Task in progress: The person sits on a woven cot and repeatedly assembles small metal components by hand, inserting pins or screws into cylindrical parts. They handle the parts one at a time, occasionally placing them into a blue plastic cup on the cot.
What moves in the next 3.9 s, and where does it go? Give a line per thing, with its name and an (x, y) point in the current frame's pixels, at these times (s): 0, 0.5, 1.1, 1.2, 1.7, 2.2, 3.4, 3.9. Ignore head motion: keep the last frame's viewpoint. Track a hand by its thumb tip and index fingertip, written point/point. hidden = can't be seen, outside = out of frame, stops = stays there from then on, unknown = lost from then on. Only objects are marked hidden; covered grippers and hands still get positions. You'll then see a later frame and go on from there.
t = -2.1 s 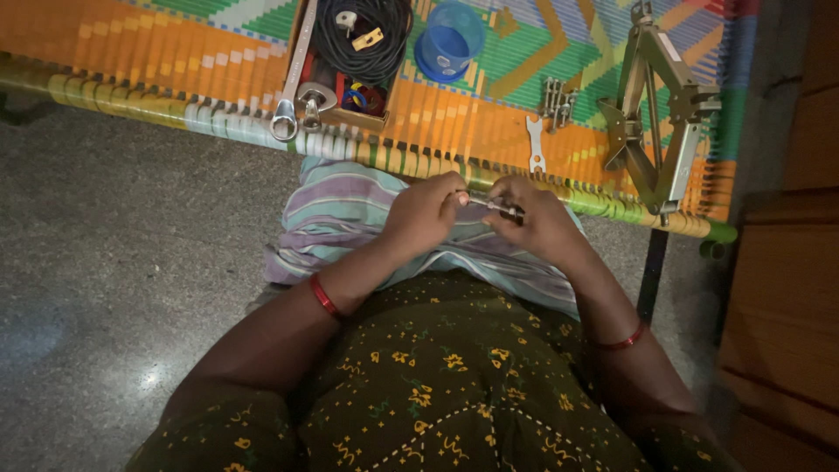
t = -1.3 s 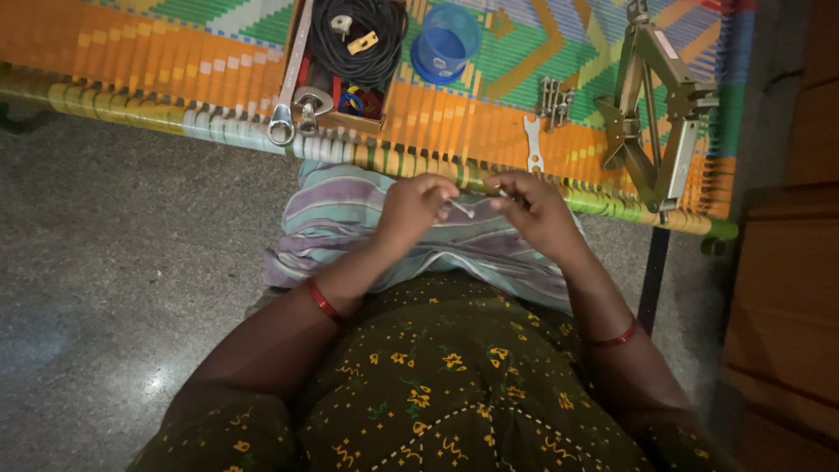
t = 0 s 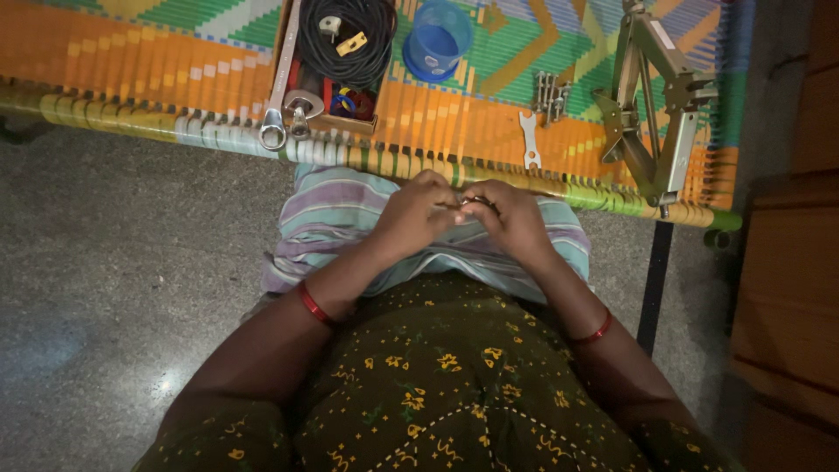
steel bolt with nut: (460, 205) (458, 201) (458, 202) (458, 201) (458, 196) (457, 198) (469, 209) (480, 252)
left hand: (461, 218)/(453, 209) (454, 214)/(454, 204) (453, 217)/(449, 204) (452, 218)/(441, 204) (452, 217)/(439, 199) (454, 218)/(441, 203) (441, 209)/(437, 204) (451, 232)/(441, 223)
right hand: (463, 203)/(467, 200) (459, 206)/(466, 194) (455, 207)/(462, 198) (454, 206)/(462, 194) (454, 199)/(461, 191) (453, 202)/(458, 195) (449, 199)/(456, 194) (454, 219)/(461, 210)

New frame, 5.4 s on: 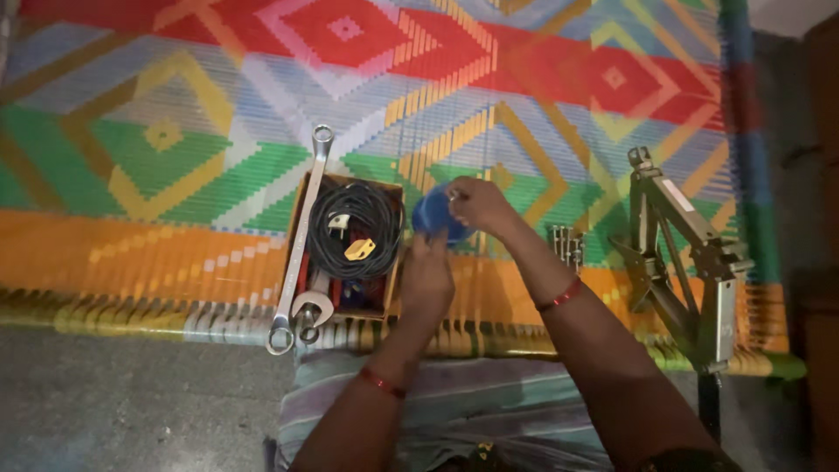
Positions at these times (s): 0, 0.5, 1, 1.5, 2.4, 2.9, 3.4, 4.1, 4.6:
blue plastic cup: (442, 215) (440, 217) (433, 214) (447, 244) (449, 260) stops
steel bolt with nut: hidden (423, 220) (437, 246) (437, 246) (437, 246) hidden hidden hidden hidden
steel bolt with nut: hidden hidden hidden (547, 237) (572, 215) (513, 235) (445, 259) (445, 259) hidden
steel bolt with nut: hidden hidden hidden hidden (545, 248) (545, 248) (545, 248) (559, 239) (438, 262)
left hand: (440, 260)/(442, 230) (441, 251)/(437, 242) (459, 261)/(445, 230) (448, 269)/(441, 267) (399, 233)/(414, 223) (405, 233)/(424, 228) (425, 234)/(426, 228) (417, 234)/(429, 228) (416, 231)/(434, 227)
right hand: (455, 207)/(450, 201) (466, 207)/(466, 200) (575, 239)/(590, 226) (545, 238)/(549, 222) (564, 228)/(567, 207) (445, 262)/(436, 241) (544, 220)/(543, 216) (547, 246)/(552, 225) (449, 273)/(446, 254)

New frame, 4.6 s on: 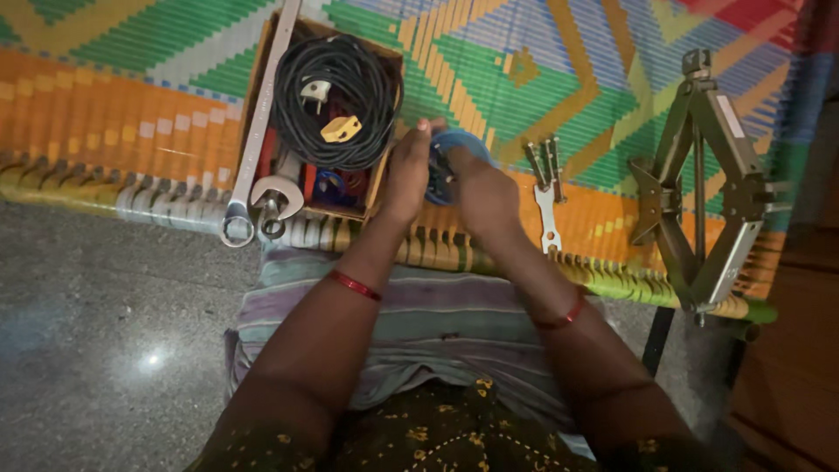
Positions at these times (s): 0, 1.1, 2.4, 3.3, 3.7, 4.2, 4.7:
long steel bolt with nut: (557, 167) (561, 150) (490, 150) (488, 163) (461, 146) (454, 157) hidden
left hand: (421, 124)/(441, 124) (421, 124)/(434, 124) (458, 135)/(444, 143) (444, 132)/(451, 118) (442, 131)/(448, 118) (436, 134)/(442, 110) (443, 140)/(446, 131)
right hand: (453, 180)/(453, 157) (570, 178)/(573, 175) (525, 138)/(517, 140) (510, 147)/(516, 129) (459, 152)/(465, 137) (492, 127)/(487, 112) (552, 157)/(560, 143)

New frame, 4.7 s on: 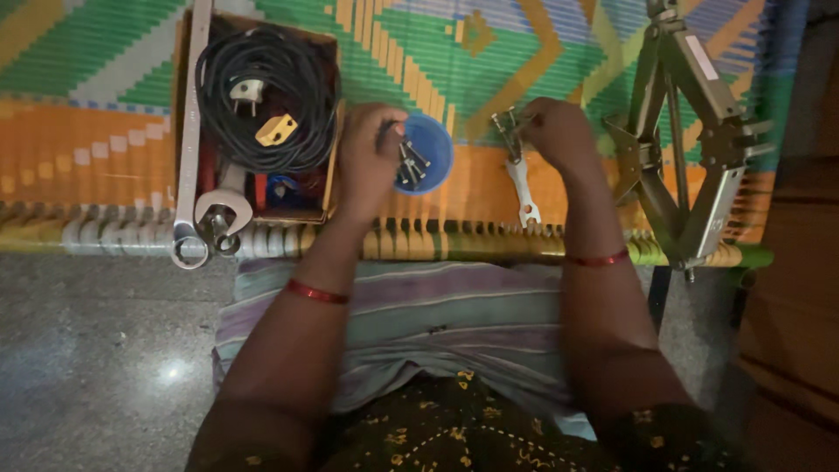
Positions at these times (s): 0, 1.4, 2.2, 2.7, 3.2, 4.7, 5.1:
steel bolt with nut: (516, 128) (426, 126) (401, 146) hidden hidden hidden hidden
steel bolt: (503, 136) hidden (472, 147) (478, 128) (414, 138) (401, 137) (394, 121)
left hand: (398, 126)/(399, 116) (397, 117)/(407, 104) (391, 120)/(400, 107) (407, 134)/(414, 115) (407, 118)/(410, 98) (385, 105)/(388, 120) (400, 124)/(406, 102)
right hand: (519, 131)/(527, 115) (430, 140)/(425, 101) (489, 143)/(500, 128) (475, 132)/(478, 100) (430, 141)/(428, 113) (441, 148)/(442, 136) (441, 132)/(438, 117)

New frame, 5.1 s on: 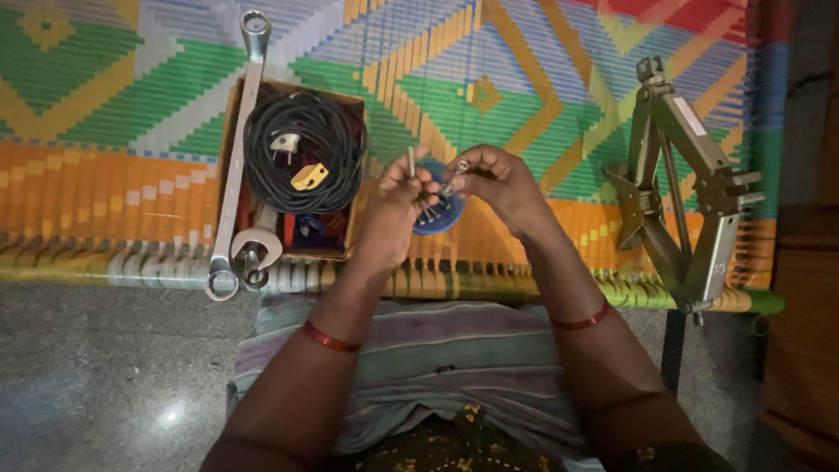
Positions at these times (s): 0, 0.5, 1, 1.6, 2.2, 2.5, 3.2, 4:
steel bolt: (413, 170) (425, 175) (424, 165) (408, 165) (406, 162) (412, 160) (433, 187) hidden
hex-head steel bolt: (455, 177) (446, 167) (438, 163) (425, 163) (424, 153) (431, 153) (458, 181) (452, 215)
left hand: (418, 173)/(424, 153) (439, 179)/(442, 173) (432, 171)/(439, 166) (424, 167)/(424, 166) (425, 161)/(421, 162) (430, 162)/(427, 161) (448, 190)/(448, 187) (451, 204)/(458, 214)
right hand: (456, 181)/(454, 168) (458, 165)/(452, 155) (445, 179)/(443, 165) (453, 182)/(448, 174) (446, 183)/(447, 173) (448, 183)/(449, 169) (478, 171)/(468, 160) (473, 204)/(468, 198)

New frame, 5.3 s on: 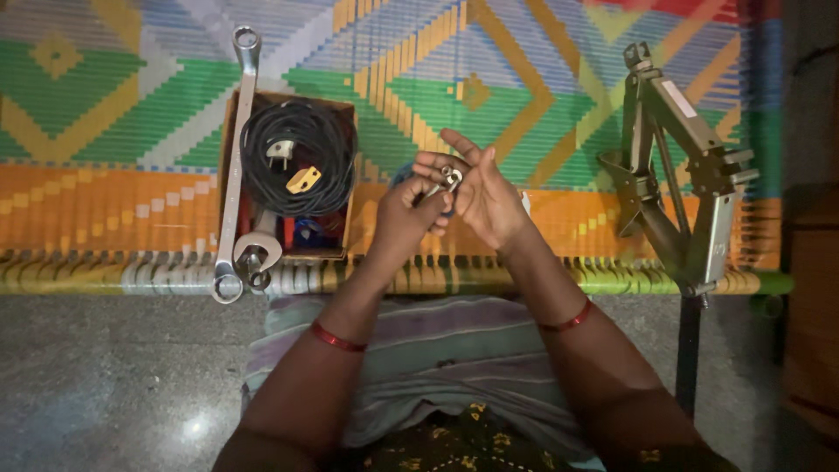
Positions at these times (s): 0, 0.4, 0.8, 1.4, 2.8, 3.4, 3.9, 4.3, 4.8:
steel bolt: (431, 191) (429, 185) (426, 183) (433, 187) (437, 189) (437, 191) (443, 197) (446, 201) (430, 191)
hex-head steel bolt: (450, 181) (447, 182) (443, 191) (456, 191) (455, 194) (452, 203) (458, 203) (466, 208) (451, 194)
right hand: (496, 145)/(444, 133) (482, 161)/(437, 137) (481, 167)/(433, 140) (498, 153)/(443, 154) (504, 150)/(468, 127) (466, 183)/(468, 126) (470, 189)/(476, 128) (467, 187)/(465, 149) (481, 191)/(466, 190)

